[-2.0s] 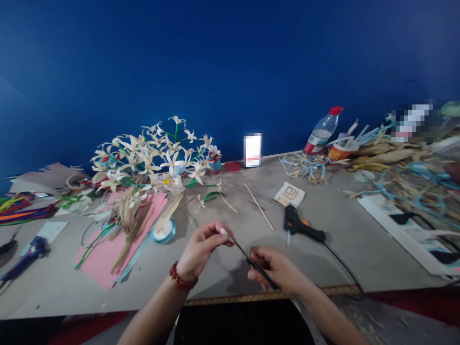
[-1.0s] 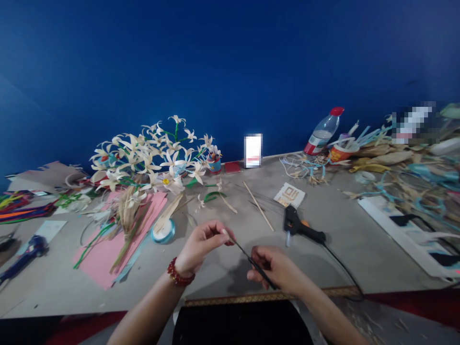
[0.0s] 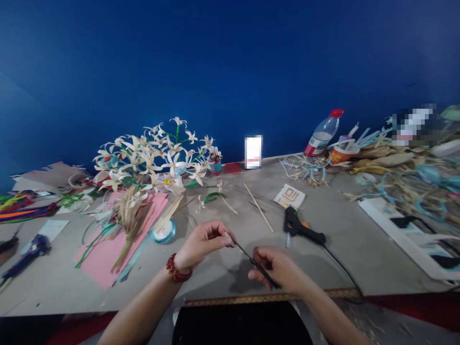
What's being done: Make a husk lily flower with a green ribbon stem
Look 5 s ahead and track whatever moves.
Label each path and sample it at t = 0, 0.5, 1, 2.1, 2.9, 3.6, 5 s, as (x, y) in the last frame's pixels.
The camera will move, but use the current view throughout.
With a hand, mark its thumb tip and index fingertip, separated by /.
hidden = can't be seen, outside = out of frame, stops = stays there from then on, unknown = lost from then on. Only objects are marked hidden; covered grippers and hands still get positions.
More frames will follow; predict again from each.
black-handled scissors: (255, 264) (256, 263) (256, 261) (254, 238) (264, 230) (250, 261) (249, 244)
small pale husk petal piece: (228, 237) (229, 240) (228, 240) (237, 246) (233, 238) (227, 234) (223, 232)
left hand: (233, 239)/(226, 240) (233, 242)/(226, 242) (231, 241)/(225, 243) (231, 246)/(234, 248) (233, 241)/(232, 242) (229, 237)/(227, 239) (225, 234)/(225, 237)
right hand: (244, 277)/(265, 269) (245, 277)/(265, 269) (245, 273)/(269, 266) (238, 248)/(245, 238) (238, 240)/(247, 233) (241, 274)/(253, 268) (253, 252)/(257, 246)

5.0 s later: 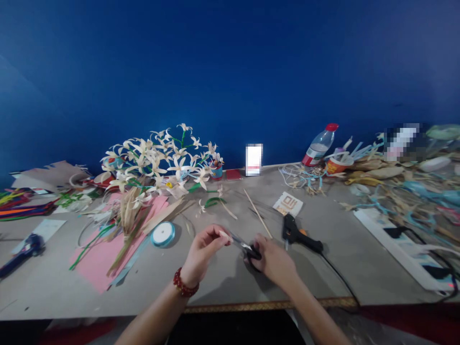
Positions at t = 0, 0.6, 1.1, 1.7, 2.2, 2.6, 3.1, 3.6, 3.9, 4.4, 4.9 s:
small pale husk petal piece: (225, 236) (228, 235) (227, 223) (231, 226) (229, 231) (230, 229) (231, 228) (234, 227) (229, 230) stops
left hand: (227, 237)/(227, 241) (225, 235)/(226, 233) (222, 226)/(225, 230) (215, 223)/(218, 224) (223, 229)/(225, 231) (226, 232)/(230, 231) (225, 230)/(228, 229) (222, 228)/(226, 231) (226, 230)/(229, 233) (226, 231)/(229, 233) (225, 232)/(227, 237)
right hand: (252, 258)/(256, 252) (237, 240)/(229, 240) (230, 225)/(230, 225) (237, 227)/(236, 231) (234, 230)/(234, 235) (233, 230)/(233, 234) (236, 228)/(235, 231) (238, 226)/(237, 230) (233, 230)/(233, 235) (235, 228)/(234, 228) (236, 227)/(235, 230)

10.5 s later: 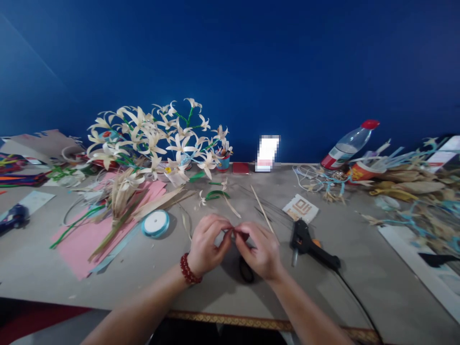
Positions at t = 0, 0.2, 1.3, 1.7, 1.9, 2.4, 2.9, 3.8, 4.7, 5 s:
left hand: (229, 233)/(234, 232) (228, 233)/(233, 235) (229, 235)/(233, 234) (226, 227)/(230, 229) (231, 229)/(235, 228) (216, 214)/(222, 214) (218, 205)/(220, 205) (283, 225)/(276, 229) unknown
right hand: (239, 233)/(235, 234) (237, 234)/(235, 235) (239, 232)/(239, 235) (243, 230)/(239, 230) (240, 231)/(236, 232) (249, 232)/(247, 236) (224, 263)/(229, 267) (207, 277)/(216, 273) (212, 279)/(211, 266) (212, 274)/(211, 269)

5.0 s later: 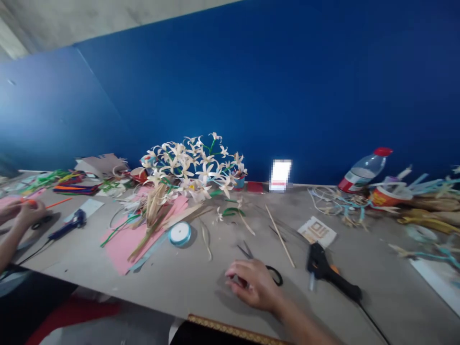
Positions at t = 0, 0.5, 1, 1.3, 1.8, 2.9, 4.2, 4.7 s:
black-handled scissors: (258, 267) (258, 267) (258, 267) (258, 267) (258, 267) (270, 283) (266, 288) (267, 290)
long pale husk strip: (247, 225) (247, 225) (247, 225) (247, 225) (245, 227) (219, 239) (225, 249) (224, 247)

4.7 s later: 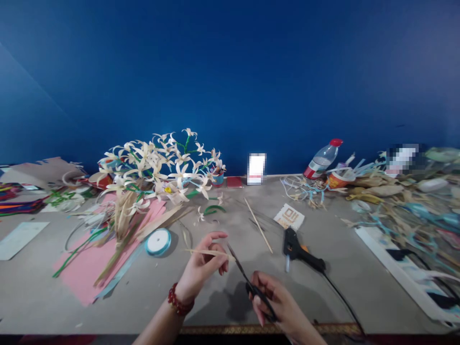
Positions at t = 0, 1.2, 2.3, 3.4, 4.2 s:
black-handled scissors: (251, 287) (244, 284) (243, 282) (247, 252) (246, 279)
long pale husk strip: (207, 252) (229, 236) (227, 234) (233, 262) (221, 246)
left hand: (226, 253)/(226, 237) (230, 253)/(229, 263) (230, 254)/(226, 265) (232, 263)/(230, 267) (227, 250)/(226, 257)
right hand: (254, 296)/(257, 295) (242, 290)/(244, 287) (240, 287)/(247, 289) (233, 262)/(242, 255) (245, 290)/(248, 285)

